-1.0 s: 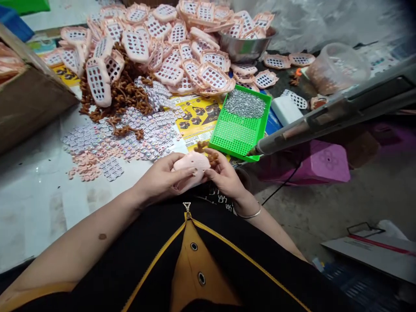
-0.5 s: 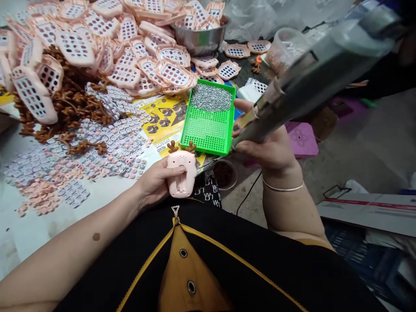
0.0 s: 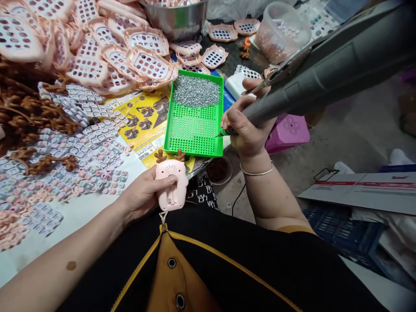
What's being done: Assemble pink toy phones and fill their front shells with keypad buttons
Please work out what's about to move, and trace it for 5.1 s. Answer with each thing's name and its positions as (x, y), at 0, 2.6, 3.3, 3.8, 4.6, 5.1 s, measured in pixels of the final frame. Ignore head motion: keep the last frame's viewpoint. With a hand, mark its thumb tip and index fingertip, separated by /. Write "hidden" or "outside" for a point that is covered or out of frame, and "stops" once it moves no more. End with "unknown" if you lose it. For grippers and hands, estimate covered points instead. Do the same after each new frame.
pink toy phone with brown antlers: (172, 183) (163, 189) (165, 197) (161, 204) (161, 201) (160, 209)
grey electric screwdriver: (318, 82) (299, 90) (273, 131) (224, 156) (204, 146) (266, 106)
left hand: (181, 179)/(178, 171) (169, 180)/(169, 172) (174, 197)/(172, 182) (173, 199)/(171, 184) (172, 196)/(174, 182) (169, 200)/(170, 193)
right hand: (227, 117)/(244, 84) (219, 115)/(233, 86) (201, 157)/(195, 100) (129, 199)/(124, 160) (128, 199)/(131, 156) unknown

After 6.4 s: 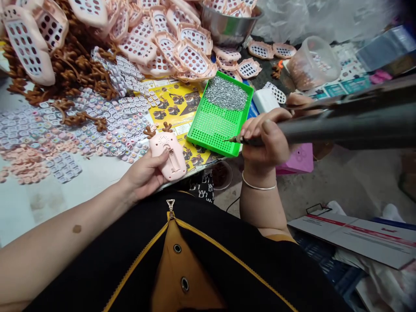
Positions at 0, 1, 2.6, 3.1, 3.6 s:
grey electric screwdriver: (332, 124) (288, 171) hidden hidden (258, 171)
right hand: (258, 127)/(270, 103) (185, 189)/(187, 163) unknown

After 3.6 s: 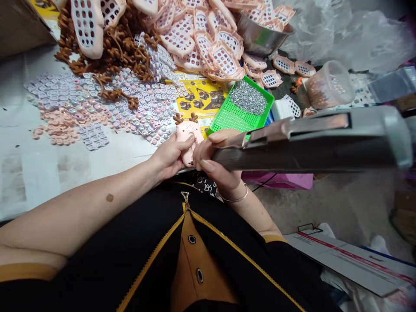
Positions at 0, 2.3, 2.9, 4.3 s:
right hand: (203, 166)/(213, 130) (78, 186)/(92, 180) (75, 189)/(88, 184) (63, 249)/(23, 218)

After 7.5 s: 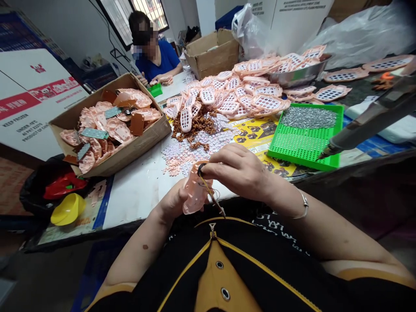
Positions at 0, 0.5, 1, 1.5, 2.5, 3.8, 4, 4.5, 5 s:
pink phone back shell: (194, 191) (195, 189) (196, 195) (183, 178) (194, 202) (196, 203) (197, 204) (200, 203) (202, 205)
green and brown circuit board: (220, 209) (216, 206) (216, 210) (198, 188) (204, 175) (194, 170) (195, 170) (195, 171) (199, 174)
left hand: (179, 193)/(207, 186) (177, 187)/(209, 180) (201, 185)/(206, 178) (181, 162)/(181, 161) (188, 174)/(202, 188) (204, 187)/(202, 185) (203, 187)/(204, 187) (207, 199)/(204, 189) (202, 197)/(200, 186)
right hand: (207, 175)/(200, 174) (196, 171)/(197, 170) (194, 184)/(188, 178) (205, 206)/(193, 182) (206, 176)/(206, 170) (192, 167)/(196, 168) (192, 166)/(197, 168) (190, 167)/(197, 168) (196, 172)/(204, 172)

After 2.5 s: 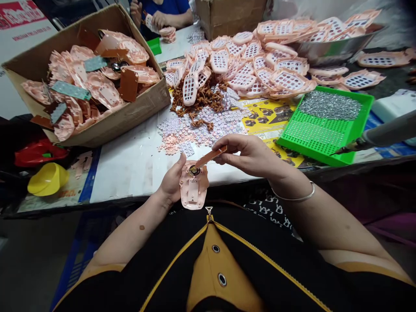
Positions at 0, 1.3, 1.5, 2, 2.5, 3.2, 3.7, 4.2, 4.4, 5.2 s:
pink phone back shell: (194, 185) (196, 187) (196, 187) (199, 187) stops
green and brown circuit board: (210, 157) (198, 150) (199, 150) (199, 151) (204, 155) (204, 157) (215, 154) (215, 151) (209, 151) (196, 155)
left hand: (191, 154)/(204, 171) (208, 170)/(203, 168) (206, 170)/(205, 170) (208, 184)/(205, 173) (203, 181)/(200, 168) (213, 173)/(207, 170) (208, 175)/(206, 167) (205, 168)/(209, 174) (208, 170)/(209, 171) (205, 169)/(206, 172)
right hand: (212, 158)/(211, 152) (196, 146)/(200, 148) (197, 145)/(201, 148) (195, 146)/(201, 149) (202, 152)/(208, 154) (204, 154)/(208, 155) (217, 148)/(222, 151) (219, 147)/(222, 148) (209, 147)/(214, 148) (193, 153)/(200, 156)

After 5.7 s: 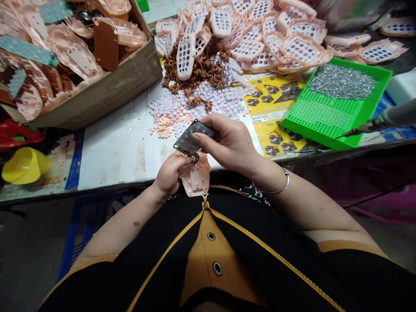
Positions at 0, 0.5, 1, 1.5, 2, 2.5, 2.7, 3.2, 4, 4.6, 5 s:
pink phone back shell: (196, 175) (197, 173) (199, 173) (200, 170) (195, 164) (193, 162) (192, 161) (192, 160) (192, 164) (195, 163) (201, 148)
green and brown circuit board: (193, 138) (204, 135) (215, 142) (217, 148) (201, 162) (197, 162) (196, 162) (195, 162) (195, 165) (198, 164) (203, 150)
left hand: (196, 157)/(199, 153) (196, 161)/(195, 149) (201, 159)/(195, 154) (203, 159)/(201, 151) (200, 154)/(200, 145) (199, 153)/(197, 143) (199, 153)/(197, 144) (199, 151)/(196, 143) (200, 155)/(198, 150) (204, 154)/(199, 155) (212, 145)/(209, 128)
right hand: (189, 136)/(194, 136) (201, 131)/(211, 131) (214, 141)/(213, 131) (226, 145)/(217, 142) (213, 170)/(204, 163) (208, 173)/(197, 166) (207, 175)/(198, 167) (202, 174)/(194, 166) (196, 183)/(192, 168) (199, 179)/(194, 143) (201, 165)/(201, 128)

